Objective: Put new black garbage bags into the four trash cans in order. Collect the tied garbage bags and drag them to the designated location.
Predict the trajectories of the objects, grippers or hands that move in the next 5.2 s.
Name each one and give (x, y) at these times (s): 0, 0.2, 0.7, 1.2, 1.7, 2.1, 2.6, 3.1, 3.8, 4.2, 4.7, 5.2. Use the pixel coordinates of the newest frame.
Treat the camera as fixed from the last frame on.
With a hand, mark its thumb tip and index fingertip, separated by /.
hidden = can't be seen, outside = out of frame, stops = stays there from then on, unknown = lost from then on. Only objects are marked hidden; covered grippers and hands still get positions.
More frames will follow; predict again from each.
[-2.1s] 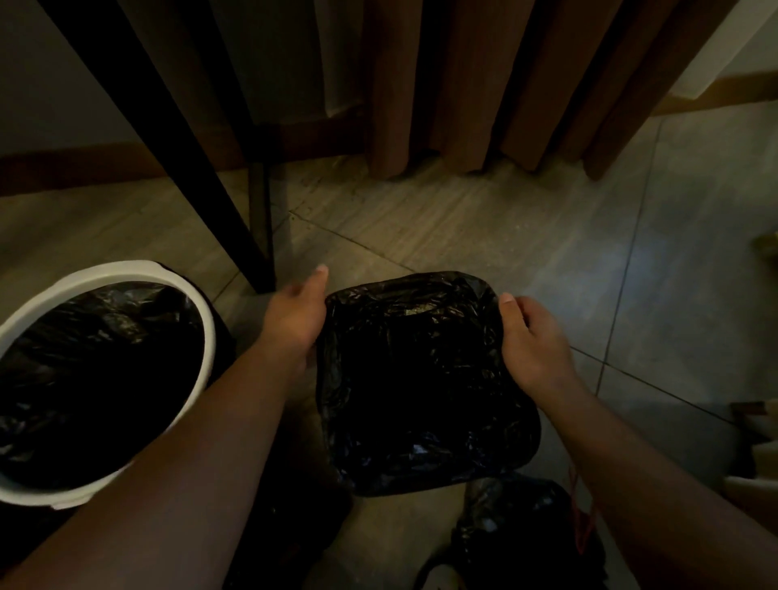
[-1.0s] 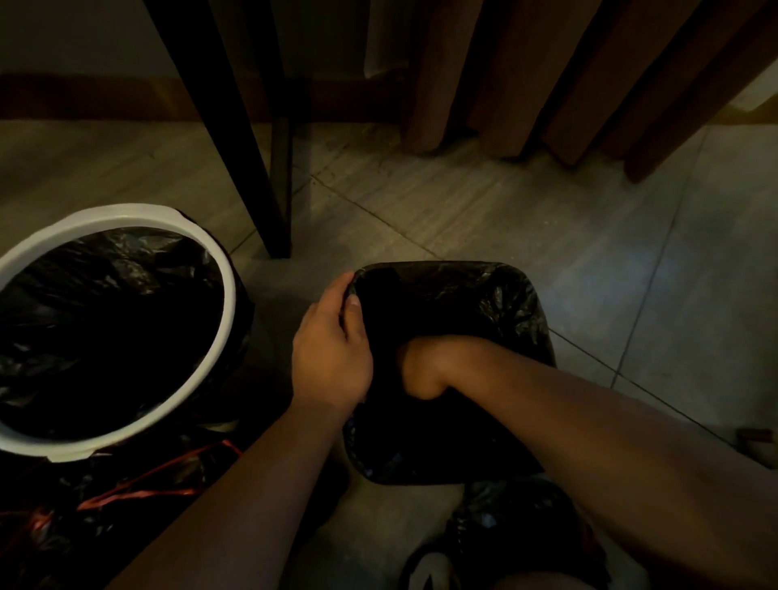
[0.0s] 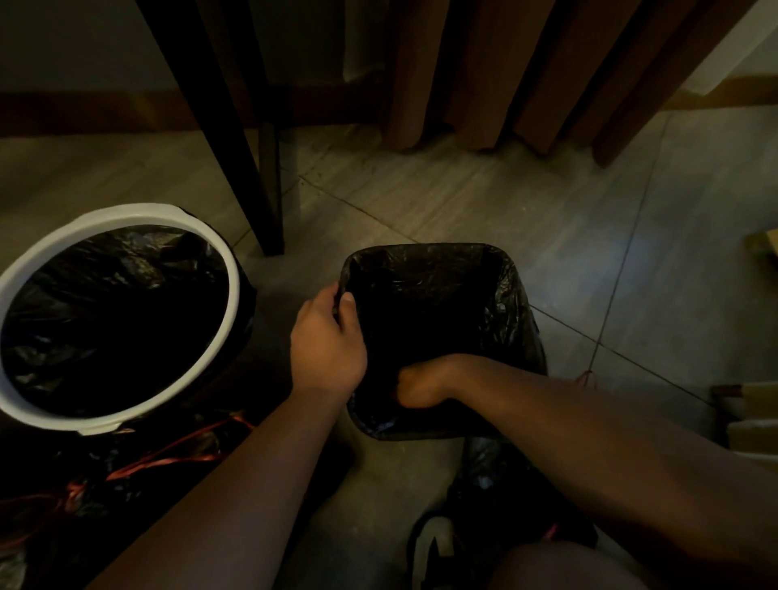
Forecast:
small black bag with red drawstring: (511, 493) (511, 493) (511, 493) (511, 493) (511, 493) (511, 493) (535, 536) (550, 537) (568, 493) (539, 502) (314, 551) (256, 480)
left hand: (345, 293)/(345, 282) (342, 293)/(339, 285) (340, 292)/(336, 284) (362, 298)/(335, 284) (352, 331)/(343, 312) (422, 410)/(401, 381) outside/(459, 554) (504, 579)/(508, 563) outside outside outside (3, 480)/(53, 483)
right hand: (392, 388)/(397, 376) (388, 397)/(390, 374) (389, 403)/(391, 385) (387, 379)/(407, 394) (400, 380)/(403, 392) (480, 327)/(475, 342) (574, 394)/(588, 421) (636, 440)/(625, 443) outside outside outside/(409, 564) (239, 429)/(236, 460)

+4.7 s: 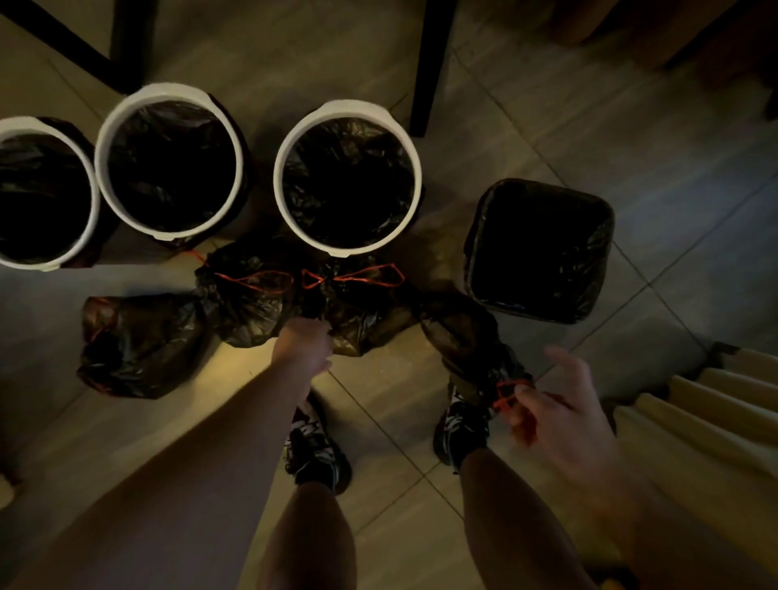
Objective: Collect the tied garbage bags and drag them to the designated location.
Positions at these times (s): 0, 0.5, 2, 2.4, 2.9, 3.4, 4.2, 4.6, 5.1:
small black bag with red drawstring: (468, 341) (403, 301) (435, 329) (437, 339) (338, 323) (328, 326) (311, 313) (317, 317) (311, 310)
black bag with red drawstring: (362, 307) (362, 307) (328, 318) (322, 330) (328, 321) (325, 337) (321, 339) stops
left hand: (325, 324)/(331, 325) (292, 265)/(305, 271) (339, 255)/(398, 291) (320, 280)/(382, 316) (165, 296)/(206, 308) (178, 272)/(178, 264) (197, 272)/(195, 276) (196, 281)/(198, 274) (194, 262)/(200, 252)
right hand: (515, 386)/(519, 353) (422, 280)/(408, 292) (377, 304)/(403, 275) (365, 327)/(369, 299) (326, 321)/(301, 321) (264, 284)/(262, 271) (246, 292)/(257, 312) (275, 302)/(274, 294) (262, 287)/(254, 277)

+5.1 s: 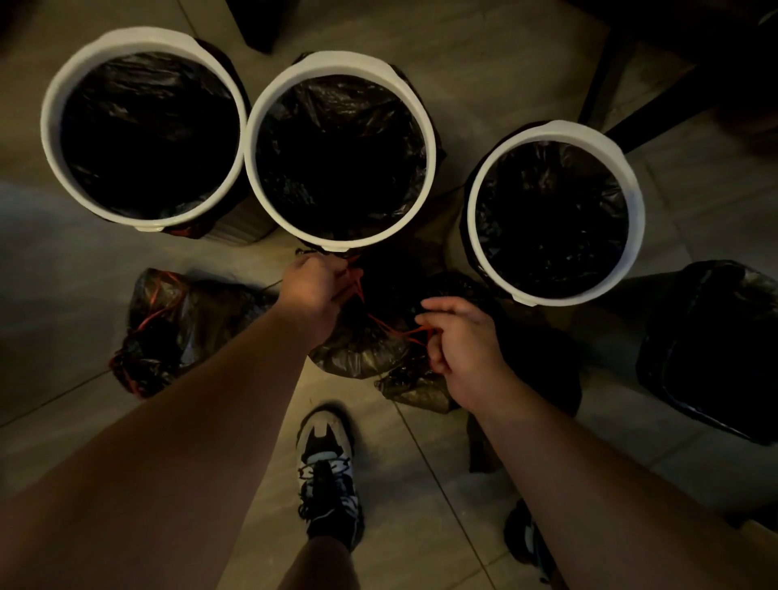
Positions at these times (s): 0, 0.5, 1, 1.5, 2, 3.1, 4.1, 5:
small black bag with red drawstring: (535, 377) (466, 418) (439, 411) (418, 394) (414, 380) (416, 360) (396, 358) (391, 370)
black bag with red drawstring: (419, 383) (405, 378) (385, 372) (377, 360) (370, 354) hidden hidden hidden
round black bag with red drawstring: (365, 322) (357, 327) (349, 326) (346, 329) (350, 327) (343, 326) (342, 327) (308, 309)
round white-rimmed trash can: (340, 151) (340, 151) (340, 151) (342, 145) (342, 145) (365, 154) (335, 160) (320, 166)
left hand: (343, 268)/(344, 255) (319, 239)/(336, 245) (326, 240)/(336, 251) (326, 252)/(342, 248) (306, 222)/(313, 232) (332, 264)/(308, 213) (346, 264)/(293, 218) (268, 336)/(276, 330)
right hand: (427, 321)/(421, 306) (371, 254)/(371, 266) (347, 245)/(354, 254) (340, 245)/(339, 229) (329, 237)/(343, 234) (323, 240)/(334, 230) (303, 251)/(305, 242) (306, 254)/(322, 262)

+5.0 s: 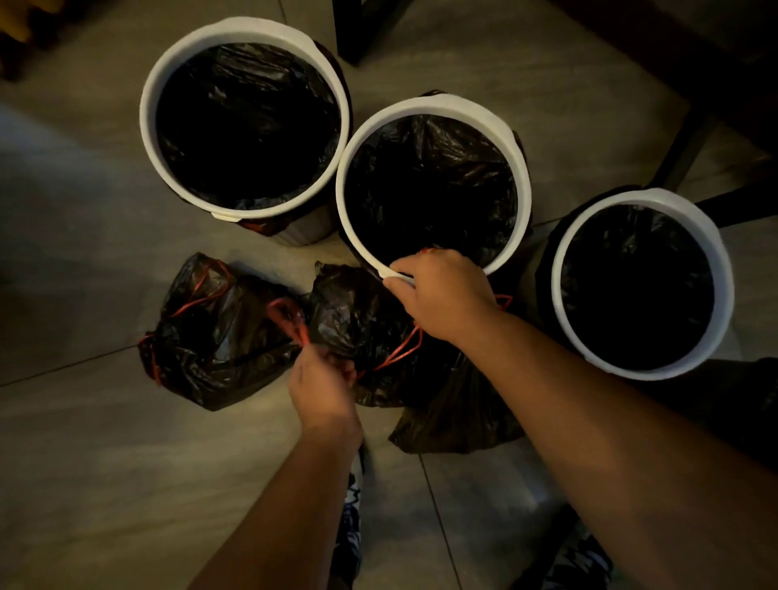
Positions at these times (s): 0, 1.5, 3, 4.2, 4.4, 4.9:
small black bag with red drawstring: (456, 416) (571, 442) (584, 568) (343, 434) (352, 433) (381, 429)
black bag with red drawstring: hidden (504, 406) (497, 490) hidden hidden hidden
round black bag with red drawstring: (362, 328) (396, 376) (373, 461) (267, 374) (265, 373) (297, 366)
black bag with red drawstring: (219, 332) (219, 332) (219, 332) (210, 329) (191, 334) (229, 337)
left hand: (322, 351)/(335, 347) (391, 446)/(377, 468) (306, 486)/(343, 506) (145, 335)/(133, 349) (114, 313)/(111, 313) (223, 294)/(221, 286)
right hand: (386, 275)/(397, 286) (457, 491)/(461, 468) (431, 540)/(421, 538) (294, 416)/(282, 393) (285, 424)/(292, 386) (310, 439)/(290, 428)

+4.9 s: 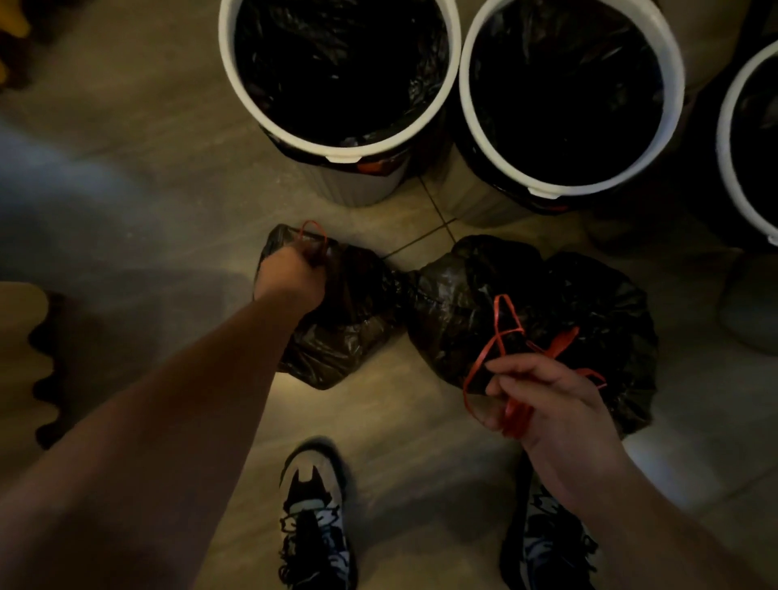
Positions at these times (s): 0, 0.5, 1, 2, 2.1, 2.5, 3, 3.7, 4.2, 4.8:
small black bag with red drawstring: (608, 347) (627, 354) (718, 389) outside hidden hidden hidden hidden hidden hidden
round black bag with red drawstring: (468, 307) (475, 311) (518, 338) outside hidden hidden hidden hidden hidden hidden
left hand: (320, 265)/(312, 259) (308, 249)/(298, 241) (298, 306)/(305, 306) unknown
right hand: (504, 381)/(489, 371) (515, 376)/(497, 368) (612, 397)/(600, 384) outside unknown

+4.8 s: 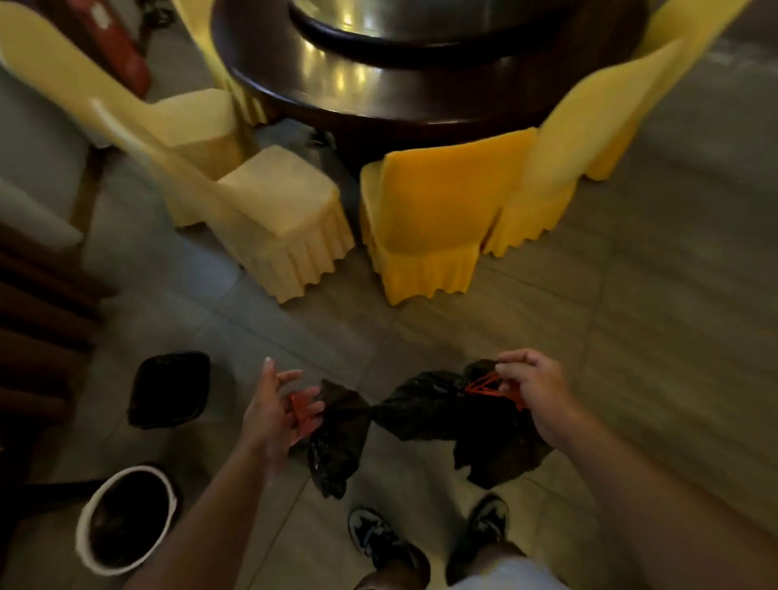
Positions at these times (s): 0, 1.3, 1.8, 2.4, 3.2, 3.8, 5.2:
small black bag with red drawstring: (501, 444) outside outside outside outside outside outside
round black bag with red drawstring: (423, 406) outside outside outside outside outside outside
black bag with red drawstring: (337, 438) (763, 268) outside outside outside outside outside
left hand: (280, 356)/(313, 373) (766, 230)/(773, 225) outside outside outside outside outside
right hand: (504, 371)/(503, 365) outside outside outside outside outside outside

